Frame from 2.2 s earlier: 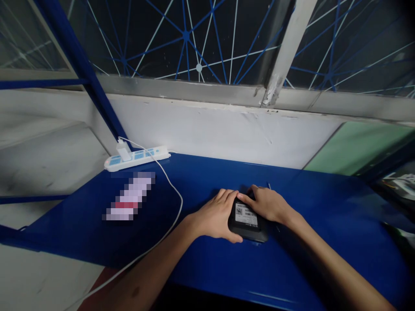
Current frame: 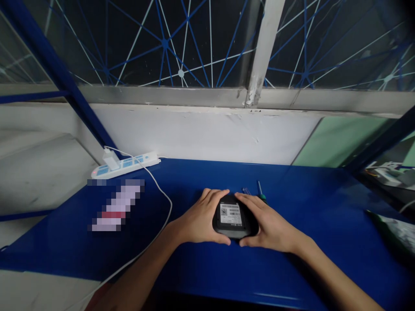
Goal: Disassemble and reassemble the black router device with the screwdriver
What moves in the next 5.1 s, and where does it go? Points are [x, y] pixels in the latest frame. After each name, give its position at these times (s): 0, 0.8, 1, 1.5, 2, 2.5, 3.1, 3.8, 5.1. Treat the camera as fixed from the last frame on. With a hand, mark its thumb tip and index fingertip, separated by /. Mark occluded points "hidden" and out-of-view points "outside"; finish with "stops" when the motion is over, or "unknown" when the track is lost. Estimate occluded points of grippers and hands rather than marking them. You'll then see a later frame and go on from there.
black router cover with label and metal plate: [233, 216] [238, 208] [246, 201] [246, 200] [238, 210] [247, 212] [237, 197] [233, 191] [238, 229]
router shell with green circuit board: hidden [237, 236] [230, 225] [211, 218] [190, 211] stops
purple and red screwdriver: [246, 192] hidden hidden hidden hidden hidden hidden hidden [252, 199]
left hand: [228, 246]/[231, 192] [231, 235]/[224, 181] [233, 245]/[225, 186] [207, 247]/[211, 191] [222, 244]/[223, 189] [242, 239]/[252, 193] [238, 225]/[235, 173] [230, 213]/[228, 174] [232, 259]/[238, 206]
right hand: [242, 246]/[235, 195] [246, 234]/[246, 184] [251, 223]/[254, 178] [251, 221]/[254, 178] [245, 234]/[244, 186] [244, 237]/[246, 185] [235, 226]/[242, 171] [234, 212]/[243, 170] [248, 197]/[247, 190]

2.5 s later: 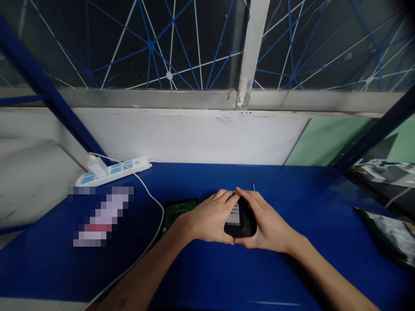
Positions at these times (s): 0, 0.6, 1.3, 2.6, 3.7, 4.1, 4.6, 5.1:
black router cover with label and metal plate: [239, 217] [228, 202] [225, 195] [231, 235] [234, 231] stops
left hand: [235, 245]/[244, 196] [229, 230]/[226, 177] [222, 218]/[219, 177] [225, 267]/[230, 210] [238, 264]/[230, 208] stops
right hand: [237, 242]/[237, 189] [228, 231]/[234, 174] [227, 217]/[235, 172] [241, 200]/[240, 193] [248, 195]/[249, 180] [249, 196]/[249, 181] [248, 200]/[249, 187] [248, 196]/[249, 187]

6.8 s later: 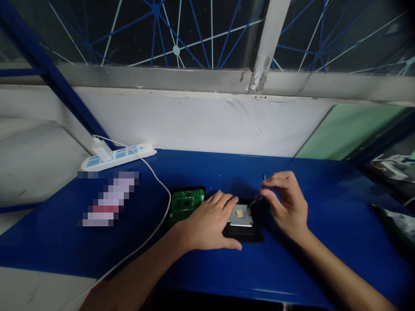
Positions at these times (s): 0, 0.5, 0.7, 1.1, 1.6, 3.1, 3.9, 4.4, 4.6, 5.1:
right hand: [261, 190]/[263, 184] [263, 189]/[262, 179] [270, 186]/[264, 173] [264, 188]/[263, 177] [260, 190]/[259, 179] [270, 187]/[272, 170] [265, 189]/[265, 174] [262, 190]/[262, 178] [267, 189]/[262, 175] [263, 189]/[262, 176]

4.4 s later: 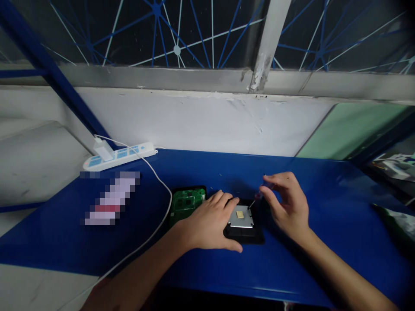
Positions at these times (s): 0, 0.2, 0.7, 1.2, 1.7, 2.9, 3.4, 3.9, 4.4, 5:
purple and red screwdriver: [259, 194] [261, 190] [259, 195] [255, 186] [252, 187] [260, 202] [260, 204] [263, 206] [261, 207] [262, 210]
left hand: [245, 253]/[240, 200] [245, 251]/[241, 200] [247, 254]/[240, 199] [233, 204]/[231, 192] [226, 195]/[225, 198] [245, 252]/[245, 208] [243, 255]/[243, 208] stops
right hand: [263, 189]/[263, 177] [268, 188]/[263, 174] [264, 188]/[263, 175] [266, 185]/[272, 179] [264, 188]/[270, 182] [260, 195]/[262, 182] [263, 197]/[262, 186] [264, 196]/[267, 195] [264, 193]/[262, 192] [270, 197]/[261, 201]

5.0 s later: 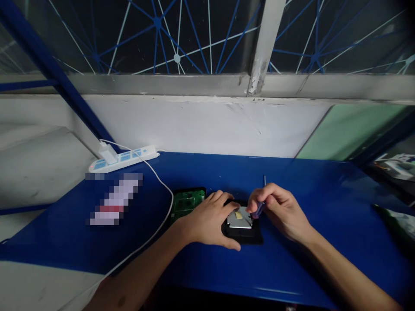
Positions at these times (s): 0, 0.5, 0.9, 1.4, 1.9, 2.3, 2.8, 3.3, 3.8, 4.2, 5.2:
purple and red screwdriver: [258, 210] [257, 208] [259, 211] [258, 209] [258, 209] [259, 207] [258, 204] [258, 204] [257, 202] [258, 202] [263, 201]
right hand: [266, 198]/[258, 202] [265, 194]/[255, 198] [266, 205]/[264, 202] [268, 202]/[261, 200] [267, 200]/[260, 198] [276, 196]/[259, 197] [268, 187]/[257, 188] [270, 189]/[258, 190] [264, 191]/[256, 188] [262, 190]/[260, 183] [271, 189]/[269, 182]

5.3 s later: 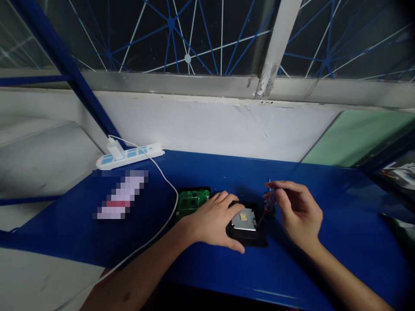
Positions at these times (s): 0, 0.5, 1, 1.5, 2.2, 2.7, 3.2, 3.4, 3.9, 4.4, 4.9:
purple and red screwdriver: [269, 204] [268, 204] [268, 203] [268, 204] [267, 203] [263, 206] [262, 207] [264, 203] [262, 192] [253, 191] [260, 191]
left hand: [246, 256]/[247, 210] [246, 256]/[247, 211] [246, 256]/[247, 210] [246, 254]/[247, 210] [246, 256]/[248, 210] [245, 256]/[247, 211] [245, 256]/[247, 211] [246, 257]/[247, 210] [238, 210]/[237, 192] [231, 198]/[229, 195] [232, 195]/[232, 194]
right hand: [277, 192]/[275, 186] [275, 193]/[273, 188] [274, 194]/[273, 188] [277, 193]/[275, 188] [274, 195]/[270, 188] [268, 197]/[264, 187] [266, 197]/[262, 185] [271, 194]/[264, 181] [277, 189]/[276, 181] [268, 190]/[269, 186] [272, 190]/[274, 183]

